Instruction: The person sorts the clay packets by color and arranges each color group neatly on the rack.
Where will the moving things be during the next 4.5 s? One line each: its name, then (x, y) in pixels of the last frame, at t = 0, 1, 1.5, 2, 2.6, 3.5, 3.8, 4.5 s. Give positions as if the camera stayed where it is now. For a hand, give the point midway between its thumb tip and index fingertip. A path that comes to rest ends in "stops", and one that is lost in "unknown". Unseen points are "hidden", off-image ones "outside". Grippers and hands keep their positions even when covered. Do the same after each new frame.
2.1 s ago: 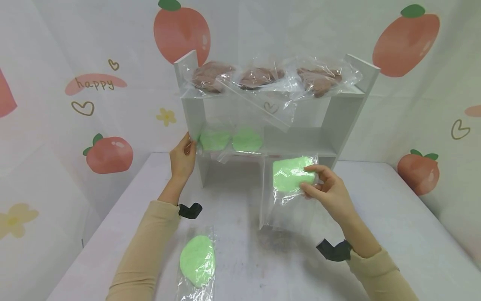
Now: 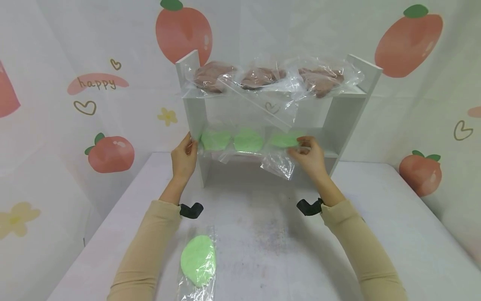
right hand: (292, 144) (295, 142) (290, 159) (267, 189) (229, 228) (206, 242) (201, 243) (201, 248)

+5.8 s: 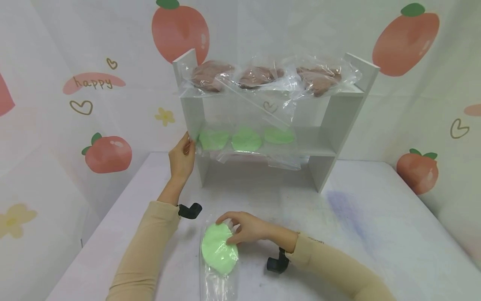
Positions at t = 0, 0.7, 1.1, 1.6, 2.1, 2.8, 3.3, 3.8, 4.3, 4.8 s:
green clay packet: (219, 249) (242, 225) (254, 215) (273, 205) (298, 190) (320, 165) (324, 154) (320, 152) (317, 152) (315, 146)
right hand: (218, 237) (243, 212) (257, 202) (280, 192) (308, 177) (335, 153) (337, 141) (328, 144) (324, 144) (323, 149)

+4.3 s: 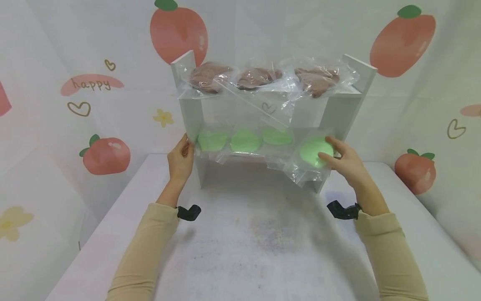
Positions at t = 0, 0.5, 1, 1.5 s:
green clay packet: (316, 153) (313, 147) (312, 143) (310, 142)

